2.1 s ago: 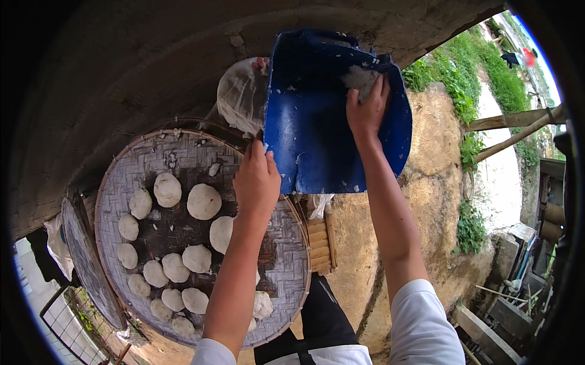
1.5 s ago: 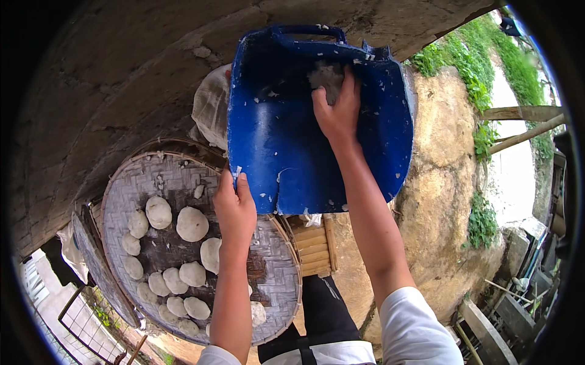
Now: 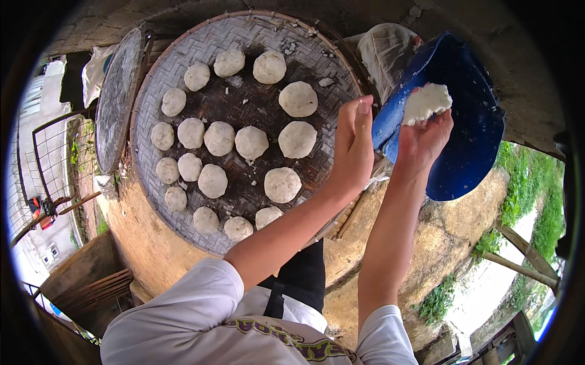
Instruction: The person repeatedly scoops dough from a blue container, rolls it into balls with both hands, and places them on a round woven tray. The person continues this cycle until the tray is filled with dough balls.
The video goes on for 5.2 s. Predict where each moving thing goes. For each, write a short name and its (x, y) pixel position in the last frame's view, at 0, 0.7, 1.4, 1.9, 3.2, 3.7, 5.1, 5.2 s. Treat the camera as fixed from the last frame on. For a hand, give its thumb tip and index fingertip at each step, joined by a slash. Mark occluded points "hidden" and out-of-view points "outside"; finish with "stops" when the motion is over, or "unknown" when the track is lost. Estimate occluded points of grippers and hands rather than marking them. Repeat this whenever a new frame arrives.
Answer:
white dough ball: (426, 103) (222, 196) (231, 228) (228, 231) (227, 238) (219, 248) (239, 189) (239, 189)
left hand: (364, 107)/(370, 100) (211, 164)/(248, 168) (198, 192)/(234, 189) (193, 195)/(232, 189) (199, 199)/(238, 200) (208, 197)/(247, 208) (181, 130)/(180, 117) (215, 92)/(210, 71)
right hand: (448, 108)/(440, 91) (201, 207)/(209, 193) (214, 223)/(226, 206) (236, 237)/(231, 210) (225, 243)/(233, 218) (209, 263)/(217, 229) (259, 142)/(267, 114) (264, 99)/(271, 68)

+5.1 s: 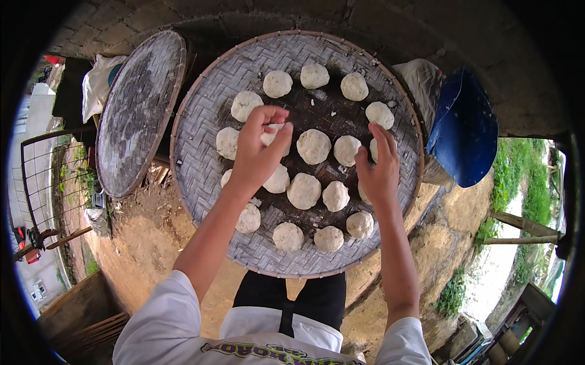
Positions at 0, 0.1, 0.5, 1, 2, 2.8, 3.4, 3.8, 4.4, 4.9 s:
white dough ball: (246, 106) (246, 106) (246, 106) (246, 106) (246, 106) (246, 106) (281, 110) stops
white dough ball: (277, 84) (277, 84) (277, 84) (277, 84) (251, 99) (317, 111) stops
white dough ball: (314, 76) (314, 76) (316, 80) (319, 87) (277, 85) (351, 117) stops
white dough ball: (354, 87) (354, 87) (347, 88) (352, 103) (322, 89) (322, 89) (377, 117) stops
white dough ball: (288, 237) (288, 237) (288, 237) (288, 237) (288, 237) (288, 237) (288, 237) (288, 237) (288, 237) (299, 225)
left hand: (290, 129)/(286, 116) (317, 99)/(312, 78) (316, 99)/(326, 70) (317, 103)/(327, 78) (264, 108)/(256, 84) (261, 124)/(269, 91) (282, 121)/(291, 101) (236, 179)/(233, 163) (287, 254)/(302, 232) (298, 247)/(310, 227)
right hand: (362, 149)/(371, 124) (361, 112)/(369, 87) (341, 107)/(335, 85) (344, 124)/(335, 105) (289, 98)/(281, 72) (324, 102)/(315, 78) (373, 132)/(370, 104) (392, 196)/(402, 180) (328, 250)/(318, 233) (325, 250)/(324, 223)

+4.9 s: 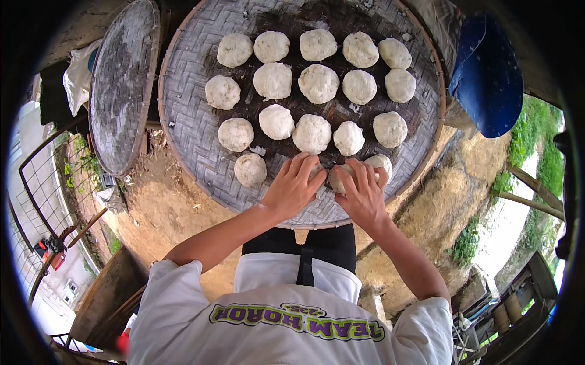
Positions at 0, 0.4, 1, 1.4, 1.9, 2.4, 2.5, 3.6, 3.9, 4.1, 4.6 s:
white dough ball: (250, 170) (250, 170) (255, 169) (267, 169) stops
left hand: (311, 195)/(322, 173) (285, 198)/(284, 170) (263, 180)/(270, 166) (260, 175)/(267, 150) (244, 155)/(259, 129) (244, 144)/(253, 115) (240, 129)/(241, 94) (249, 63)/(242, 37) (248, 62)/(247, 40) (240, 59)/(231, 34) (171, 103)/(168, 106)
right hand: (339, 197)/(337, 169) (325, 204)/(328, 179) (311, 197)/(309, 177) (312, 190)/(307, 170) (310, 183)/(303, 165) (316, 181)/(312, 163) (318, 179)/(313, 162) (350, 175)/(349, 161) (389, 177)/(390, 167) (423, 168)/(428, 160) (450, 130)/(444, 130)

